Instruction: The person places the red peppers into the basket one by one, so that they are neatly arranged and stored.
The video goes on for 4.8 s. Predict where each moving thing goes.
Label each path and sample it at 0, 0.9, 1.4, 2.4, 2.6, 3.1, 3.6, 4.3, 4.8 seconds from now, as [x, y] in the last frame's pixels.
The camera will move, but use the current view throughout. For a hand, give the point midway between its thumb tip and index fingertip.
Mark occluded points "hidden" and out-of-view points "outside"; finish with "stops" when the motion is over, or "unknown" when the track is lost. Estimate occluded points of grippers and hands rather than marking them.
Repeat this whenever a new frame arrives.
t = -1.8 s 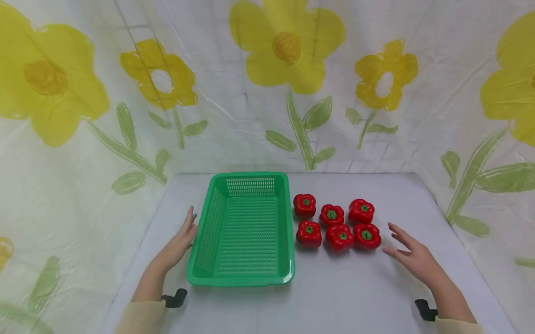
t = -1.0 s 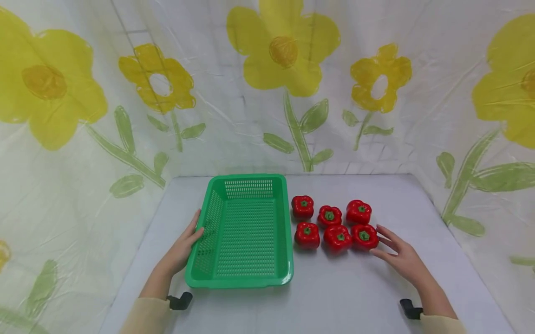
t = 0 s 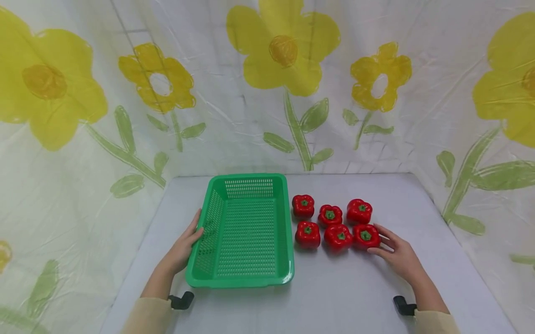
red bell pepper: [366, 237] [373, 235] [375, 234] [374, 208] [369, 204] [357, 194] [340, 184] [308, 177] [292, 174]
right hand: [368, 236] [376, 235] [379, 232] [378, 207] [374, 203] [361, 192] [343, 182] [311, 175] [295, 171]

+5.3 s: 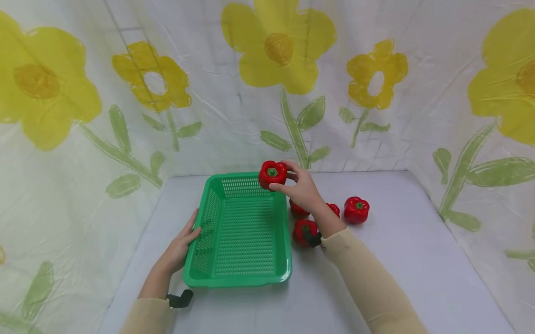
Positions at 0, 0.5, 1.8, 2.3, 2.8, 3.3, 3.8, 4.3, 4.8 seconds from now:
red bell pepper: [273, 174] [252, 179] [231, 193] [231, 197] stops
right hand: [272, 172] [251, 176] [230, 191] [231, 195] [229, 198] [229, 195] [230, 181] [234, 171] [248, 174]

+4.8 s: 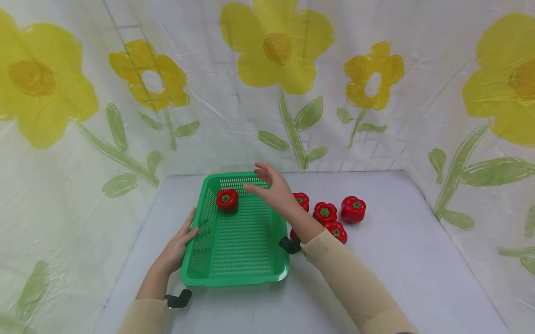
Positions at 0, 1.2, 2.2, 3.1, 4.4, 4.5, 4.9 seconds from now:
red bell pepper: [337, 232] [337, 232] [333, 234] [338, 234] [311, 188] [305, 186] [282, 171]
right hand: [246, 173] [308, 195] [337, 226] [337, 232] [309, 184] [302, 181] [279, 167]

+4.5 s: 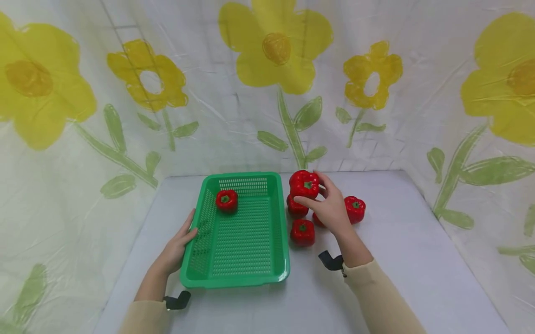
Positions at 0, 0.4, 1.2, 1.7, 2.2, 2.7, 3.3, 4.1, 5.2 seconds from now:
red bell pepper: [304, 186] [282, 171] [257, 167] [248, 181] [249, 194] stops
right hand: [302, 182] [279, 167] [252, 165] [244, 181] [245, 194] [245, 193] [247, 177] [282, 188] [304, 226]

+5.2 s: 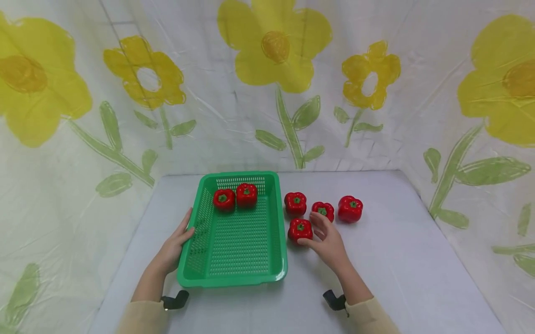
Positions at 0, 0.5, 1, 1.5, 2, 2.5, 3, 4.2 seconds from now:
red bell pepper: [300, 230] [299, 227] [298, 228] [302, 225] [302, 210] [286, 196] [268, 187] [226, 204]
right hand: [302, 225] [301, 228] [301, 229] [304, 226] [304, 212] [290, 197] [270, 186] [227, 204]

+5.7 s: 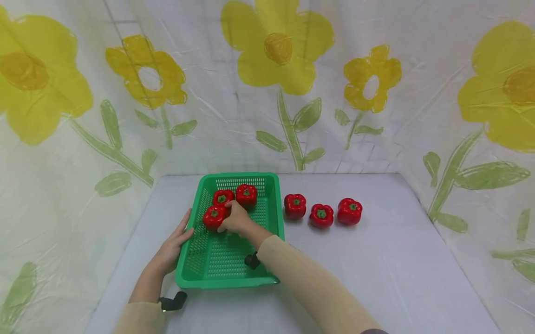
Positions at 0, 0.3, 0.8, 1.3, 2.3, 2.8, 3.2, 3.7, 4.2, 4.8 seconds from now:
red bell pepper: [349, 212] [349, 212] [349, 212] [349, 212] [349, 212] [349, 212] [349, 212] [349, 212] [349, 211] [357, 203]
right hand: [217, 218] [218, 216] [222, 209] [240, 197] [296, 193] [342, 188] [359, 195] [355, 205] [351, 206] [359, 198]

